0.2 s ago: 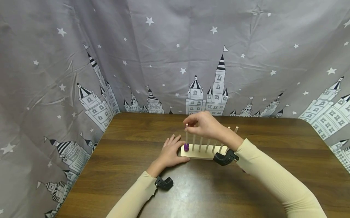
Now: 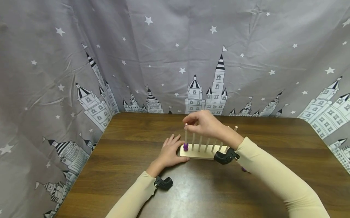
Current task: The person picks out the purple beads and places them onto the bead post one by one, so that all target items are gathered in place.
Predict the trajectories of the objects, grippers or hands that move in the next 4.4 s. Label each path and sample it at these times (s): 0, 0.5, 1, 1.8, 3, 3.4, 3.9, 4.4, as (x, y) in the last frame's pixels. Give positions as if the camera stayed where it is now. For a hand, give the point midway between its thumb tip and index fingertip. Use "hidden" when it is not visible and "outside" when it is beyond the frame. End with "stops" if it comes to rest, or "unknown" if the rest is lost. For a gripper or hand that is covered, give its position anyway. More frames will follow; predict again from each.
right hand: (178, 126) (195, 119) (233, 119) (256, 143) (250, 166) (248, 167) stops

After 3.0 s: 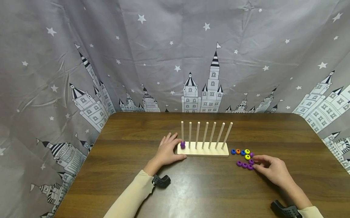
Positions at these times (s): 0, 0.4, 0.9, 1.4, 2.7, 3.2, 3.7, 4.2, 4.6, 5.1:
purple bead: (252, 162) (251, 162) (251, 161) (251, 161) (254, 159) (253, 152) (249, 133) (239, 115) (220, 112) (193, 113)
right hand: (246, 162) (245, 162) (243, 162) (244, 161) (245, 158) (245, 152) (241, 135) (231, 117) (213, 114) (185, 114)

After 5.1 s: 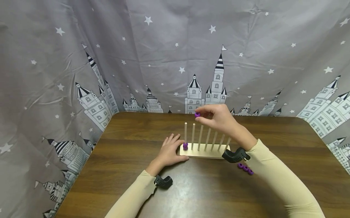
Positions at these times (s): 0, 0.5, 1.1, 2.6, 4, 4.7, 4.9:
purple bead: (197, 114) (186, 120) (186, 122) (186, 126) (185, 143) stops
right hand: (189, 116) (179, 120) (179, 123) (178, 127) (186, 120) (231, 121) (239, 127)

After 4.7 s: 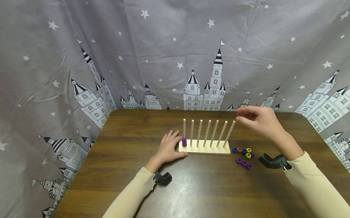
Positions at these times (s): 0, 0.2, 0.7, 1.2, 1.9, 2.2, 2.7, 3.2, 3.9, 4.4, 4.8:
purple bead: (253, 154) (253, 154) (253, 154) (253, 154) (254, 154) (253, 154) (252, 154) (254, 152) (253, 151) (254, 148) (253, 141)
right hand: (229, 116) (238, 123) (247, 140) (248, 151) (245, 155) (245, 155) (243, 154) (245, 153) (245, 152) (246, 149) (245, 142)

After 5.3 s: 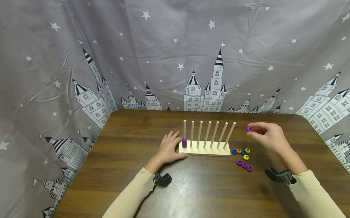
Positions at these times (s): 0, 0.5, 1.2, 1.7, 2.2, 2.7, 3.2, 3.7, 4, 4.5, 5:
purple bead: (249, 129) (242, 118) (224, 112) (207, 113) (191, 115) (186, 119) (185, 121) (186, 122) (185, 124) (185, 138) (185, 138)
right hand: (241, 130) (233, 120) (216, 113) (198, 114) (183, 117) (179, 120) (178, 123) (178, 124) (178, 124) (179, 123) (186, 118)

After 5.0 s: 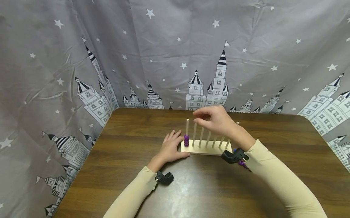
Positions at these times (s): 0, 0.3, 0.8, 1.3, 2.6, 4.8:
right hand: (189, 118) (208, 114) (242, 121) (249, 145) (243, 165) (244, 163)

